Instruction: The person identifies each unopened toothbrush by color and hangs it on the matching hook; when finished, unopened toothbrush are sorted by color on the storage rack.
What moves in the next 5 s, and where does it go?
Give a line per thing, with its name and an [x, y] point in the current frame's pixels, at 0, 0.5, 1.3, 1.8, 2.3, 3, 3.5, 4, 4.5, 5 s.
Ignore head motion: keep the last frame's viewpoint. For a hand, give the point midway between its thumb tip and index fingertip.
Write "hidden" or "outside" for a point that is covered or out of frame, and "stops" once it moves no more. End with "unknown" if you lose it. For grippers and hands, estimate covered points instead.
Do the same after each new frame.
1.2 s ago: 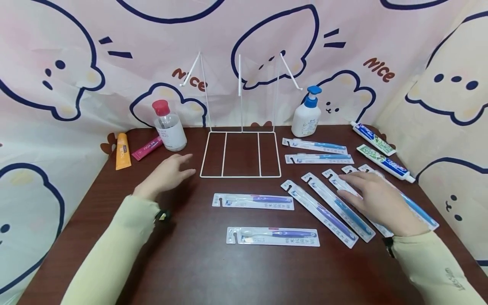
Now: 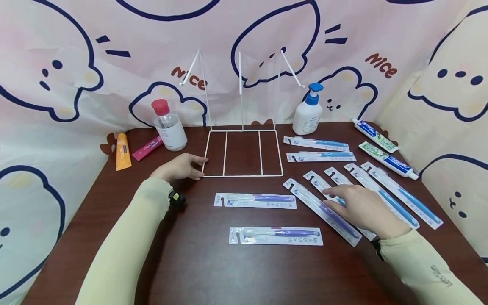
packaged purple toothbrush: [321, 212] [321, 212] [317, 209] [321, 205] [325, 157] [308, 126] [303, 125] [294, 113] [287, 98] [283, 94]
right hand: [318, 199] [317, 202] [314, 209] [315, 206] [322, 168] [306, 138] [299, 133] [291, 120] [284, 103] [280, 101]

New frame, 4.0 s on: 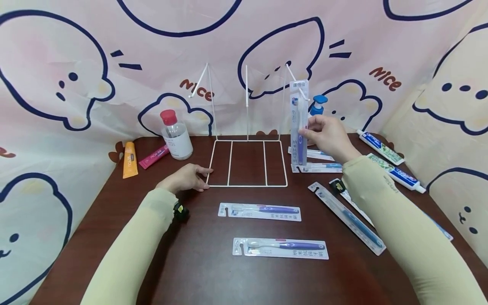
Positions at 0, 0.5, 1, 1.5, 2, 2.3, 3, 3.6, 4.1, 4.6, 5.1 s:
packaged purple toothbrush: [299, 124] [292, 109] [288, 104] [287, 103] stops
right hand: [296, 131] [289, 114] [285, 111] [286, 109] [285, 151] [263, 201] [256, 214] [257, 216] [257, 216] [257, 217] [261, 217]

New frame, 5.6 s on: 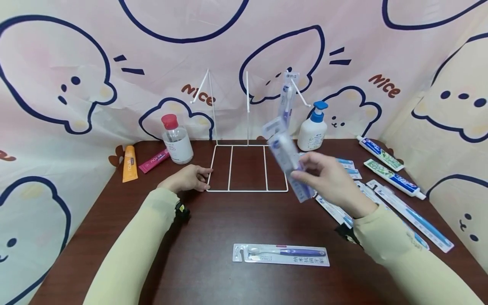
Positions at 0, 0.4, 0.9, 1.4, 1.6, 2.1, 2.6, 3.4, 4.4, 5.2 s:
packaged purple toothbrush: [289, 160] [313, 148] [306, 139] [301, 132] [296, 126] [293, 118] [290, 116] stops
packaged purple toothbrush: [281, 255] [281, 255] [281, 255] [281, 255] [281, 255] [281, 255] [281, 255] [281, 255] [280, 250] [314, 154]
right hand: [287, 172] [306, 157] [299, 147] [293, 138] [289, 132] [285, 122] [284, 119] [277, 240] [280, 252] [307, 160]

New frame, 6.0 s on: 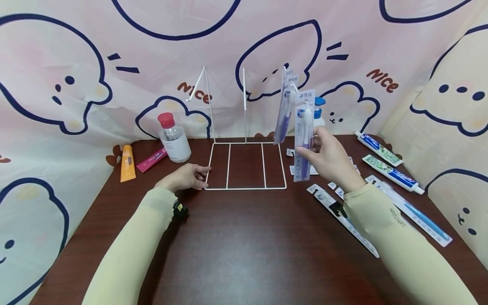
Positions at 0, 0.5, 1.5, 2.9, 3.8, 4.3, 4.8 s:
packaged purple toothbrush: [303, 136] [298, 129] [292, 121] stops
packaged blue toothbrush: [342, 219] [342, 219] [342, 219] [344, 217] [302, 189] [264, 156] [252, 144]
right hand: [295, 142] [289, 133] [284, 122] [334, 213] [297, 193] [260, 162] [247, 149]

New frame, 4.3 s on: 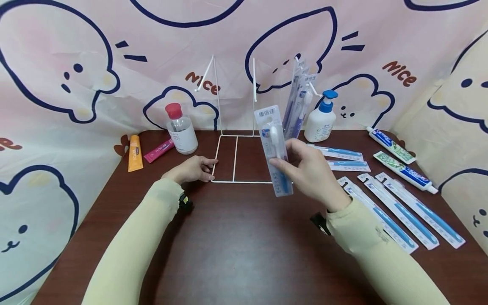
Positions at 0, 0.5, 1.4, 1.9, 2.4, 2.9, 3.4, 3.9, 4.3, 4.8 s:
packaged blue toothbrush: [274, 151] [259, 138] [256, 121] [253, 107] [249, 102] [258, 96] stops
right hand: [269, 157] [256, 143] [251, 122] [248, 107] [243, 98] [254, 112] [323, 174] [362, 200] [359, 202] [355, 205]

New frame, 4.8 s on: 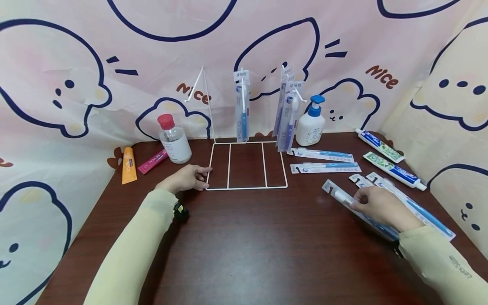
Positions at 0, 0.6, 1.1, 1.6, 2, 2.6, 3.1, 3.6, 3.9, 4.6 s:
packaged blue toothbrush: [361, 212] [306, 179] [260, 154] [249, 140] [250, 138] [248, 122] [246, 116] [243, 110] stops
right hand: [347, 205] [302, 175] [258, 152] [245, 136] [246, 134] [243, 118] [241, 111] [242, 113] [248, 128] [334, 176]

